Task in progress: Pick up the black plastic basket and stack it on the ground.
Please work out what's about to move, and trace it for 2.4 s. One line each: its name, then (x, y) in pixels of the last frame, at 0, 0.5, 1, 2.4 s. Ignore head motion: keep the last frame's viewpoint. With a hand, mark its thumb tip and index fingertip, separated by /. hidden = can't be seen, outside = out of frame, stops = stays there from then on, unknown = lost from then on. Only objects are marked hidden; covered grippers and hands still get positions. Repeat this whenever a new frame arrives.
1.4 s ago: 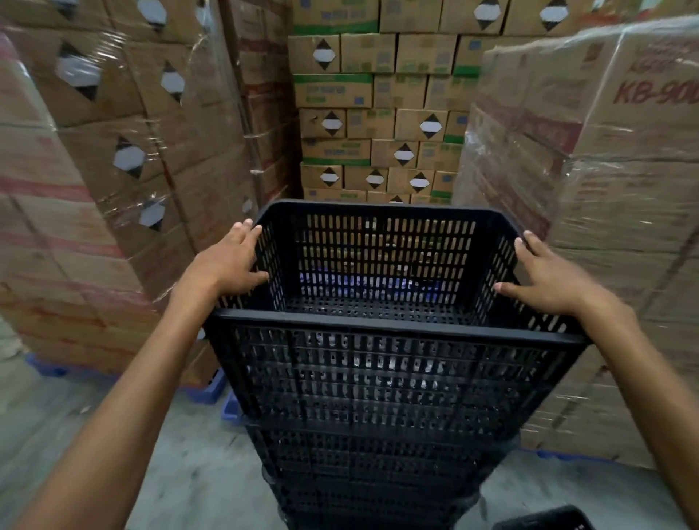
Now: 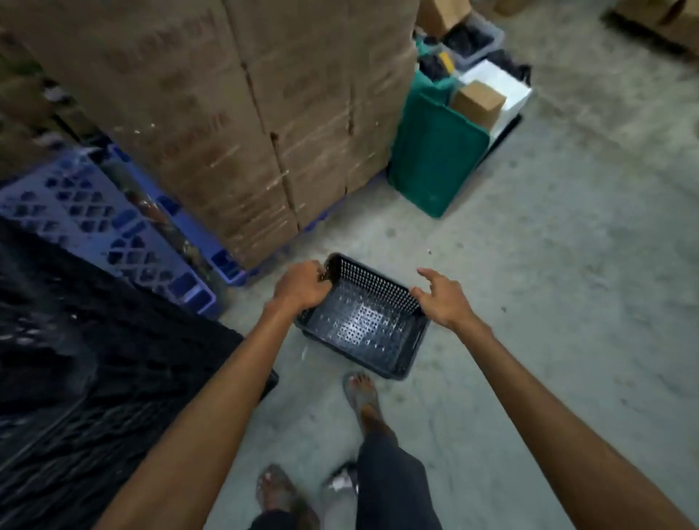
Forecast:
left hand: (330, 284)/(322, 282) (319, 294)/(305, 283) (318, 294)/(311, 294) unknown
right hand: (409, 290)/(417, 274) (413, 338)/(431, 337) (415, 339)/(416, 338) unknown

